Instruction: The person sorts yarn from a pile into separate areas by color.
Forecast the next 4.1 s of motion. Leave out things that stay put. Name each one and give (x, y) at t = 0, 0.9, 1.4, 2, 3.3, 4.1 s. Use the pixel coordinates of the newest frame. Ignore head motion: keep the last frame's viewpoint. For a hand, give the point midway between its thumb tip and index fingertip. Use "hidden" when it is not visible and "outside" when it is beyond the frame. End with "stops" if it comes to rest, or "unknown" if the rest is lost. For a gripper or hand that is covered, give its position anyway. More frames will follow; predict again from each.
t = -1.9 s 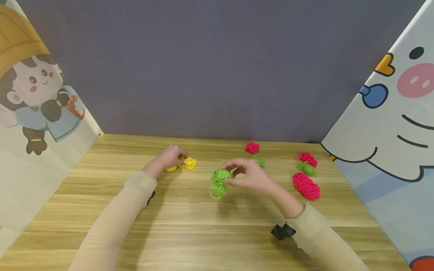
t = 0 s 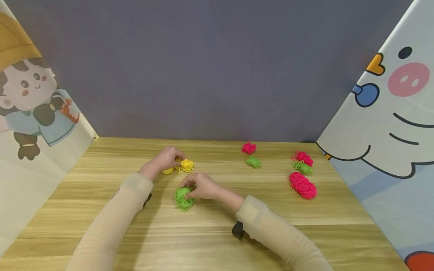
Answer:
left hand: (184, 164) (186, 162) (185, 159) (183, 166) (186, 192) (187, 198)
right hand: (183, 195) (186, 192) (203, 184) (231, 172) (258, 160) (257, 160)

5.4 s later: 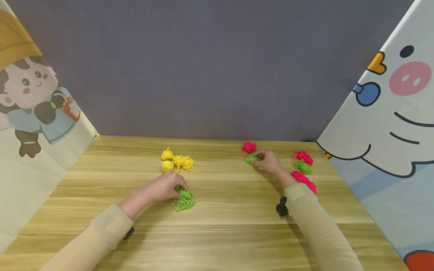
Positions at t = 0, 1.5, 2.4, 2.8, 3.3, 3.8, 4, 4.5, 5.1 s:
small green yarn ball: (252, 159) (244, 162) (232, 174) (225, 182) (211, 197) (203, 213) (203, 216) (199, 218) (192, 215)
right hand: (256, 160) (249, 164) (236, 176) (229, 185) (215, 201) (206, 216) (205, 220) (201, 221) (195, 218)

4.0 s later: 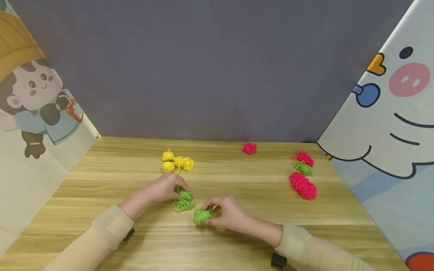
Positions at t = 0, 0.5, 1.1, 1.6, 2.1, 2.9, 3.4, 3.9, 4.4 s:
small green yarn ball: (203, 216) (199, 218) (192, 215) stops
right hand: (205, 219) (201, 220) (195, 218) (194, 216) (194, 214) (209, 201) (224, 187) (242, 177) (265, 170)

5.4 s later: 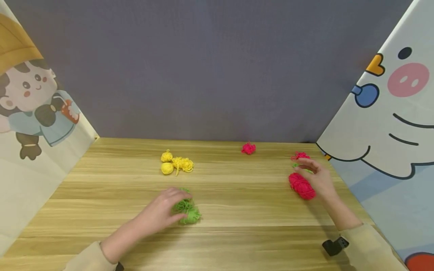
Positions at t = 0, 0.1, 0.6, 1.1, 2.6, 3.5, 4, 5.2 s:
oblong green yarn bundle: (300, 168) (300, 168) (300, 168) (300, 168) (300, 168) (301, 168) (301, 167) (299, 155)
left hand: (190, 209) (190, 210) (189, 217) (190, 221) stops
right hand: (299, 165) (302, 166) (311, 168) (313, 168) (307, 168) (307, 169) (308, 168) (306, 156)

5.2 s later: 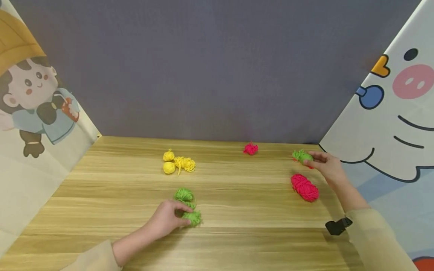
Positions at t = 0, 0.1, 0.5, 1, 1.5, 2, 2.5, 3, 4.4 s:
oblong green yarn bundle: (302, 157) (302, 156) (301, 155) (294, 154) (282, 156) (268, 160) (252, 168) (234, 178) (207, 197)
right hand: (309, 157) (309, 157) (308, 155) (301, 155) (289, 157) (276, 162) (258, 171) (240, 180) (211, 198)

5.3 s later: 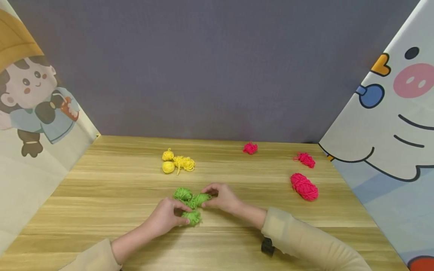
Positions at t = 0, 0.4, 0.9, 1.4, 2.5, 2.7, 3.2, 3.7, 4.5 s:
left hand: (193, 221) (193, 221) (192, 221) (194, 206) (204, 194) (204, 193) (206, 196) (206, 201) (205, 201)
right hand: (203, 202) (204, 202) (217, 196) (235, 189) (287, 177) (296, 177) (308, 177) (312, 179) (308, 184)

